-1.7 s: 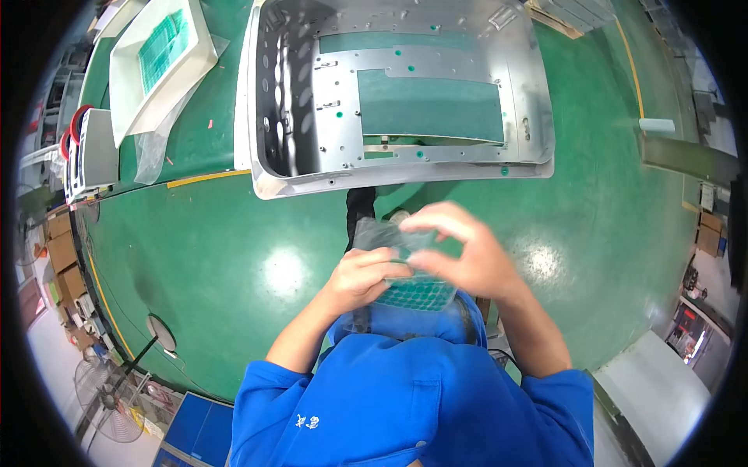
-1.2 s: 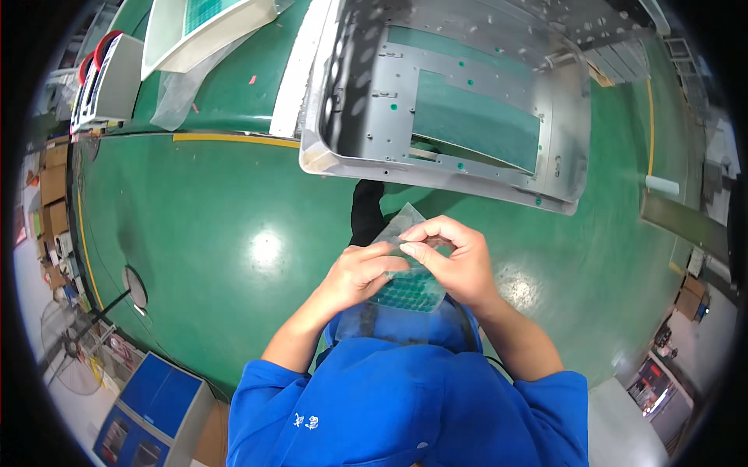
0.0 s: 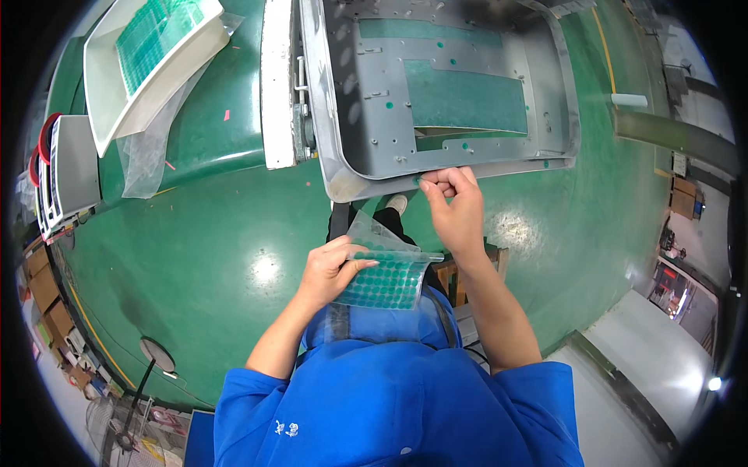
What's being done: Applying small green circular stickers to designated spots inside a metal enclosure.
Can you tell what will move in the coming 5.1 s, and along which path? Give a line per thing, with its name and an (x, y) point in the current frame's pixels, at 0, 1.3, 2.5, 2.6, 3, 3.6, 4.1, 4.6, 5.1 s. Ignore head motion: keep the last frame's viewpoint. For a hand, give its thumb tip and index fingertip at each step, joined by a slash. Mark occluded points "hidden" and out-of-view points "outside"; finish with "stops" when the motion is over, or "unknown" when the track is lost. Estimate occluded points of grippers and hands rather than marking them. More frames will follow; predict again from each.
clear sheet of green dot stickers: (383, 280) (306, 239) (276, 18) (280, 13) (483, 3) (533, 70) (502, 60) stops
small green round sticker: hidden hidden hidden hidden hidden (521, 33) (494, 17) outside outside
left hand: (370, 264)/(366, 254) (264, 221)/(260, 211) (233, 22)/(243, 24) (242, 19)/(252, 21) outside (504, 45)/(500, 41) (479, 29)/(472, 34) (473, 29)/(466, 39) (473, 28)/(466, 38)
right hand: (426, 185)/(428, 185) (476, 175)/(496, 153) (563, 61)/(553, 62) (558, 60)/(548, 62) (599, 32)/(589, 19) (533, 37)/(525, 33) (504, 16)/(507, 12) outside outside

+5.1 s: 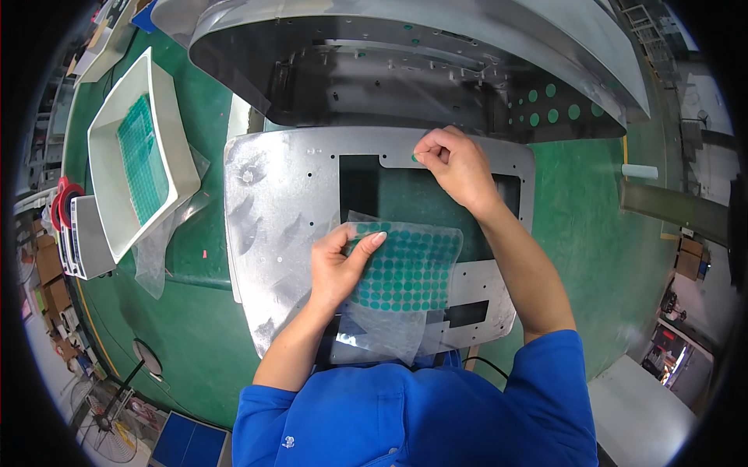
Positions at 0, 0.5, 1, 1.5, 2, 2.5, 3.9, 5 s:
clear sheet of green dot stickers: (403, 269) (411, 320) (443, 329) (440, 316) (442, 315) (441, 317) (376, 387) (386, 366)
small green round sticker: hidden hidden (461, 288) (512, 214) (512, 211) (510, 211) (520, 228) (520, 228)
small green round sticker: hidden hidden hidden hidden hidden hidden (370, 362) (416, 263)
left hand: (380, 235)/(374, 242) (394, 285)/(390, 278) (440, 284)/(429, 288) (423, 273)/(414, 282) (424, 272)/(415, 281) (419, 276)/(412, 287) (363, 356)/(364, 351) (356, 333)/(356, 330)
right hand: (420, 158)/(424, 152) (417, 278)/(412, 267) (471, 287)/(475, 283) (518, 216)/(519, 214) (517, 214)/(516, 212) (513, 213)/(521, 208) (383, 358)/(385, 355) (425, 262)/(426, 261)

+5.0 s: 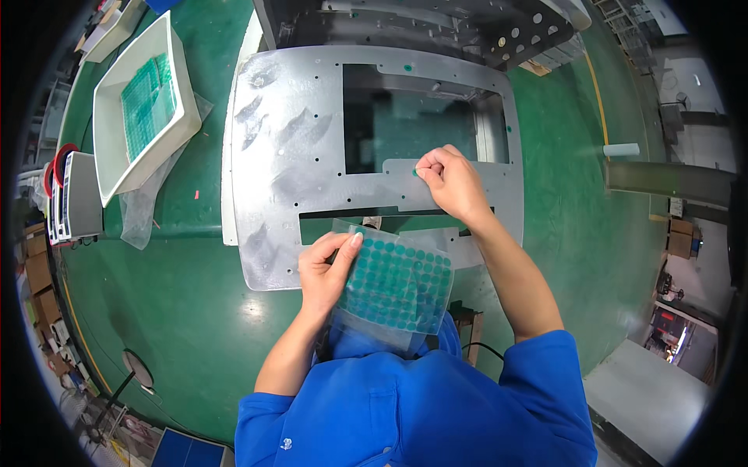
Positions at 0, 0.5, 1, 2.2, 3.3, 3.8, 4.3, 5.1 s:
clear sheet of green dot stickers: (395, 283) (390, 301) (386, 320) (380, 313) (369, 313) (359, 316) (374, 301) (372, 286)
small green round sticker: hidden hidden (359, 265) (402, 193) stops
small green round sticker: hidden hidden hidden hidden hidden (380, 286) (406, 273) (447, 236)
left hand: (358, 241)/(358, 241) (353, 261)/(352, 257) (359, 277)/(354, 275) (348, 266)/(345, 266) (324, 275)/(321, 275) (333, 291)/(327, 289) (351, 279)/(345, 277) (342, 264)/(337, 259)
right hand: (424, 171)/(425, 170) (397, 186)/(399, 177) (369, 272)/(365, 264) (412, 191)/(413, 190) (382, 282)/(381, 265) (382, 294)/(379, 287) (418, 275)/(423, 272) (455, 236)/(456, 235)

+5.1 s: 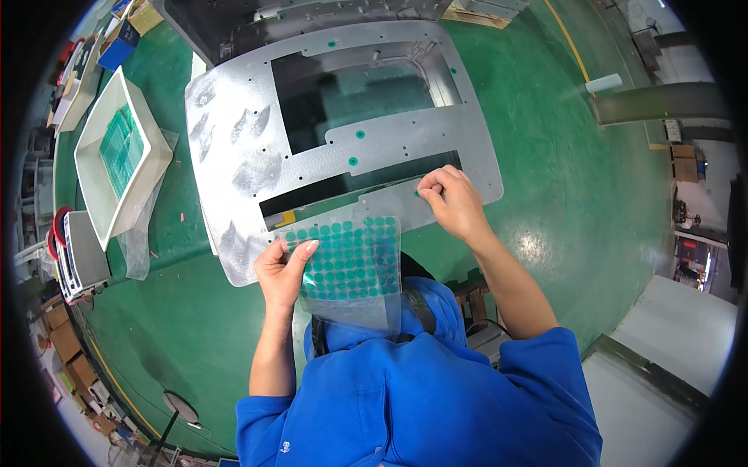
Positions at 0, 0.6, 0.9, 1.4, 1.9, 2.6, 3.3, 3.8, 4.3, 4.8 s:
clear sheet of green dot stickers: (347, 259) (333, 262) (297, 273) (273, 228) (277, 227) (277, 229) (253, 272) (127, 99) (107, 138) (111, 116)
metal enclosure with cutouts: (342, 138) (342, 138) (342, 138) (342, 138) (342, 138) (342, 138) (349, 134) (320, 40) (305, 30) outside
small green round sticker: hidden hidden (309, 226) (272, 120) (272, 113) (271, 117) hidden hidden hidden hidden
left hand: (312, 243)/(307, 239) (296, 252)/(290, 249) (268, 265)/(260, 264) (239, 227)/(241, 238) (246, 228)/(244, 228) (246, 229)/(245, 231) (220, 288)/(221, 279) (91, 142)/(106, 128) (131, 129)/(140, 117) (148, 90)/(149, 88)
right hand: (426, 191)/(427, 190) (424, 177)/(426, 167) (322, 228)/(314, 219) (277, 117)/(278, 114) (274, 109)/(276, 108) (277, 113)/(280, 103) (310, 234)/(327, 210) outside (460, 79)/(444, 69) (451, 44)/(442, 38)

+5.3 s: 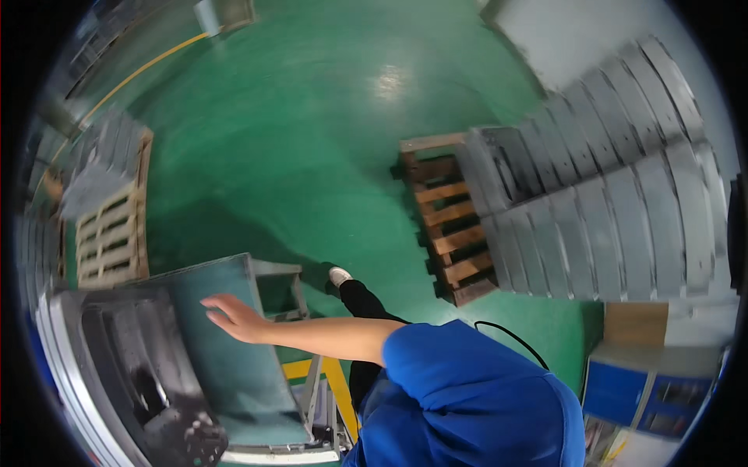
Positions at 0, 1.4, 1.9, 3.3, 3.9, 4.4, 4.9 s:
clear sheet of green dot stickers: hidden (346, 436) outside (261, 393) (267, 386) stops
metal enclosure with cutouts: hidden (419, 165) (259, 346) (253, 360) stops
small green round sticker: hidden hidden hidden (232, 394) (198, 328) stops
left hand: (175, 409)/(172, 404) (357, 463)/(357, 459) outside (255, 400)/(261, 400) (259, 400)/(270, 402) stops
right hand: (212, 318)/(206, 304) (459, 166)/(447, 153) (349, 359)/(323, 356) (237, 380)/(234, 380) (197, 325)/(198, 323) (202, 322)/(202, 318) (203, 321)/(203, 318)

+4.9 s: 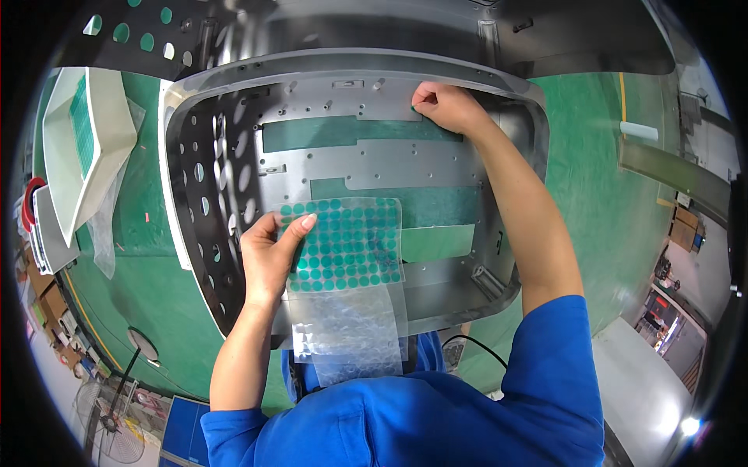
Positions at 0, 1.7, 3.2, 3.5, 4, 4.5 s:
clear sheet of green dot stickers: (344, 245) hidden (329, 324) (327, 368) (340, 337) (345, 327)
small green round sticker: hidden hidden hidden (320, 338) (335, 304) (368, 145)
right hand: (419, 107)/(420, 105) (419, 108)/(418, 104) (356, 275)/(342, 251) (336, 339)/(324, 337) (349, 294)/(344, 295) (374, 143)/(373, 143)

